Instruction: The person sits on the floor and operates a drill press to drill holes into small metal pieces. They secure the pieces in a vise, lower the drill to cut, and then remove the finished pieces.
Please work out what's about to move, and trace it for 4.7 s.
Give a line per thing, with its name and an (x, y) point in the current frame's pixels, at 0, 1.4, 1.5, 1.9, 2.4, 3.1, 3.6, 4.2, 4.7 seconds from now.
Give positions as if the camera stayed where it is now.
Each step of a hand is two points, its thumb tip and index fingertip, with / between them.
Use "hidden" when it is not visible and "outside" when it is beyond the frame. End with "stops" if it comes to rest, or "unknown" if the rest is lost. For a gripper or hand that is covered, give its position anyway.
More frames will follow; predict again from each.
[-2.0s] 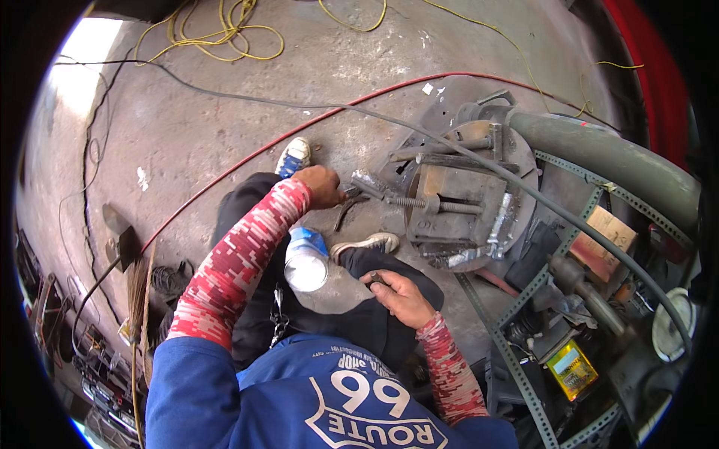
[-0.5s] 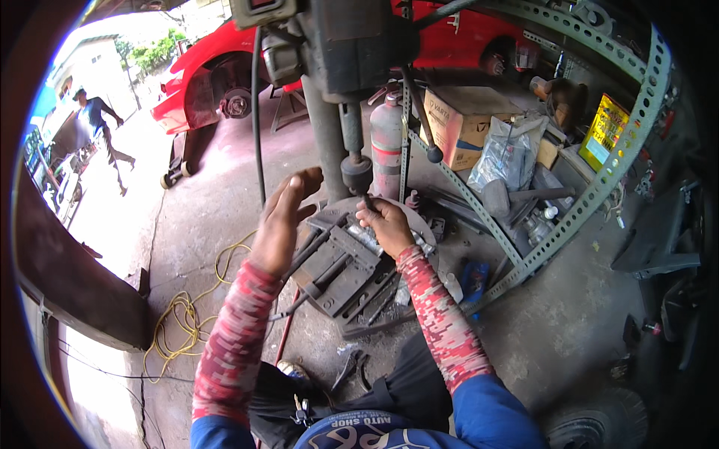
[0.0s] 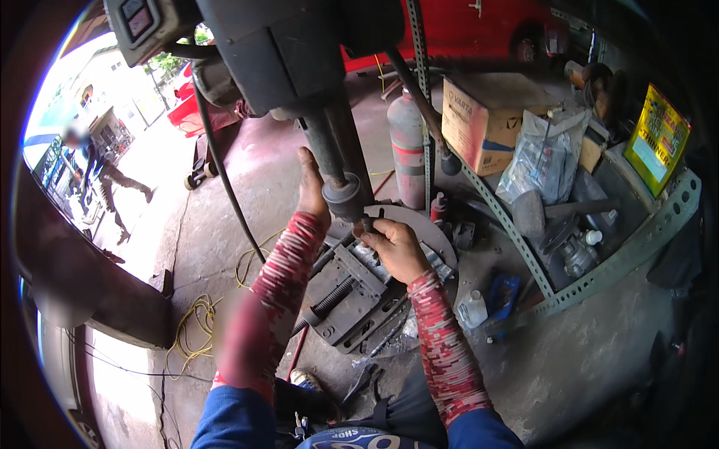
drill press chuck: (345, 199) (338, 197) (340, 197) (342, 198) (342, 198) (352, 195) (360, 191) stops
left hand: (294, 150)/(320, 153) (278, 149)/(287, 136) (273, 147)/(272, 130) (272, 149)/(271, 135) (277, 147)/(282, 132) (288, 154)/(289, 141) (296, 148)/(309, 138) (302, 148)/(299, 144) (301, 159)/(327, 154)
right hand: (359, 234)/(361, 235) (349, 235)/(348, 227) (348, 237)/(346, 230) (353, 233)/(353, 222) (350, 235)/(351, 224) (364, 233)/(361, 227) (363, 229)/(361, 220) stops

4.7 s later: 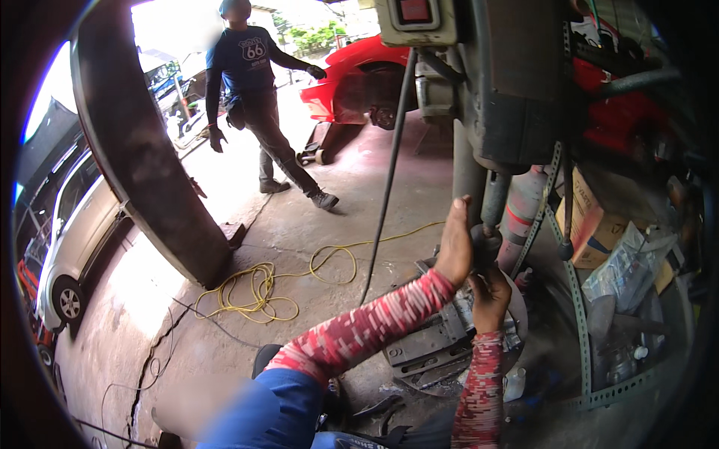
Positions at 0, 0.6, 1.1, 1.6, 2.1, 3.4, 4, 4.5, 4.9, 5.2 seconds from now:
hammer: hidden hidden hidden hidden hidden (414, 285) (336, 336) (352, 365) (340, 311) (260, 326)
long steel punch rod: (438, 294) (438, 294) (438, 294) (438, 294) hidden (407, 279) (334, 316) (340, 361) (427, 342) (397, 356)
left hand: (448, 194)/(465, 197) (431, 166)/(441, 172) (454, 171)/(471, 171) (480, 233)/(486, 222) (501, 254)/(485, 223) (385, 295)/(375, 299) (300, 355)/(314, 359) (303, 378)/(312, 360) (309, 351)/(312, 337) (259, 338)/(267, 321)
right hand: (470, 273)/(472, 264) (465, 271)/(483, 250) (465, 268)/(501, 234) (466, 266)/(514, 230) (489, 275)/(516, 234) (469, 252)/(481, 232) (477, 278)/(491, 265) (367, 367)/(395, 324) (504, 359)/(503, 331) (456, 321)/(438, 318)

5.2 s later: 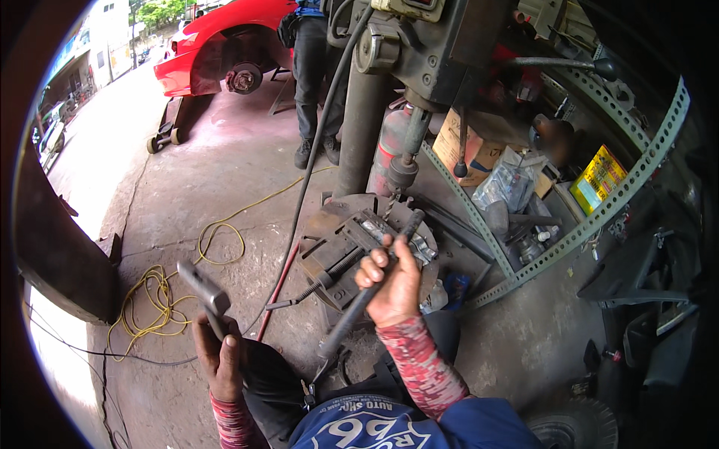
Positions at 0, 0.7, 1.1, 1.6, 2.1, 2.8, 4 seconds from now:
hammer: (219, 323) (227, 356) (218, 367) (274, 339) (303, 334) (243, 359) (221, 346)
long steel punch rod: (373, 283) (332, 231) (331, 234) (329, 233) (330, 237) (325, 228) (327, 229)
left hand: (229, 334)/(220, 315) (207, 333)/(215, 322) (179, 345)/(187, 336) (254, 308)/(267, 314) (306, 311)/(311, 317) (231, 338)/(238, 338) (194, 311)/(203, 313)
right hand: (405, 237)/(389, 239) (361, 189)/(355, 206) (369, 192)/(356, 201) (363, 188)/(357, 196) (371, 190)/(361, 199) (362, 185)/(351, 203) (361, 187)/(355, 196)

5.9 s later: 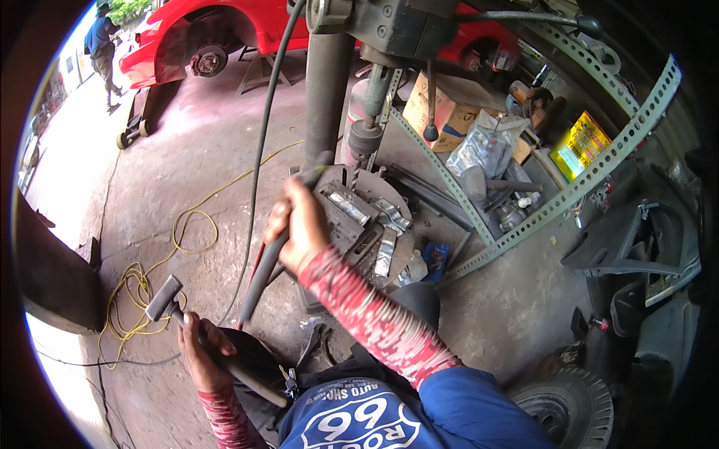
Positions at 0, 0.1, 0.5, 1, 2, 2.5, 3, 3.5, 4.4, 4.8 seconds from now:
hammer: (210, 345) (212, 352) (190, 365) (253, 401) hidden hidden hidden hidden hidden hidden
long steel punch rod: (281, 238) (264, 261) (159, 313) hidden hidden hidden hidden hidden hidden hidden
drill press feed lever: (528, 17) (528, 17) (528, 17) (540, 35) (450, 77) (428, 79) (450, 44) (516, 17) (494, 62) (491, 68)
steel vise with clamped metal piece: (343, 221) (343, 221) (343, 221) (343, 221) (343, 221) (343, 221) (343, 221) (343, 221) (323, 234) (324, 233)
left hand: (189, 314)/(201, 316) (189, 320)/(204, 321) (177, 345)/(176, 345) (257, 400)/(255, 401) (190, 175)/(176, 134) outside outside outside (275, 275)/(271, 282) (275, 271)/(273, 281)
right hand: (289, 178)/(286, 198) (259, 205)/(261, 228) (265, 246)/(245, 195) (591, 29)/(578, 5) (455, 92)/(450, 108) (441, 92)/(431, 104) (501, 17)/(455, 4) (617, 47)/(587, 7) (520, 83)/(516, 77) (510, 94)/(506, 91)

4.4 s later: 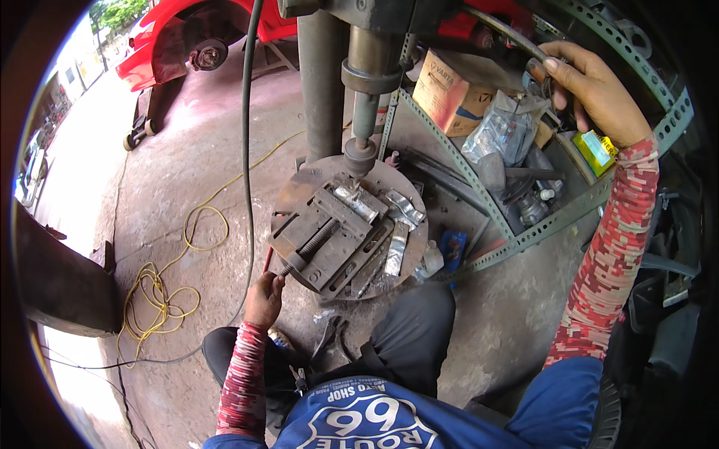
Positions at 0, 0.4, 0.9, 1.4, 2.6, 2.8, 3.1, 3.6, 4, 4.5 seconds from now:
drill press feed lever: (511, 36) (511, 43) (470, 65) (475, 76) (475, 88) (474, 86) (475, 85) (475, 86) stops
right hand: (545, 61)/(539, 54) (533, 74)/(528, 69) (478, 101)/(480, 118) (477, 101)/(480, 120) (470, 100)/(476, 116) (470, 98)/(476, 116) (470, 99)/(476, 116) (470, 102)/(475, 114) stops

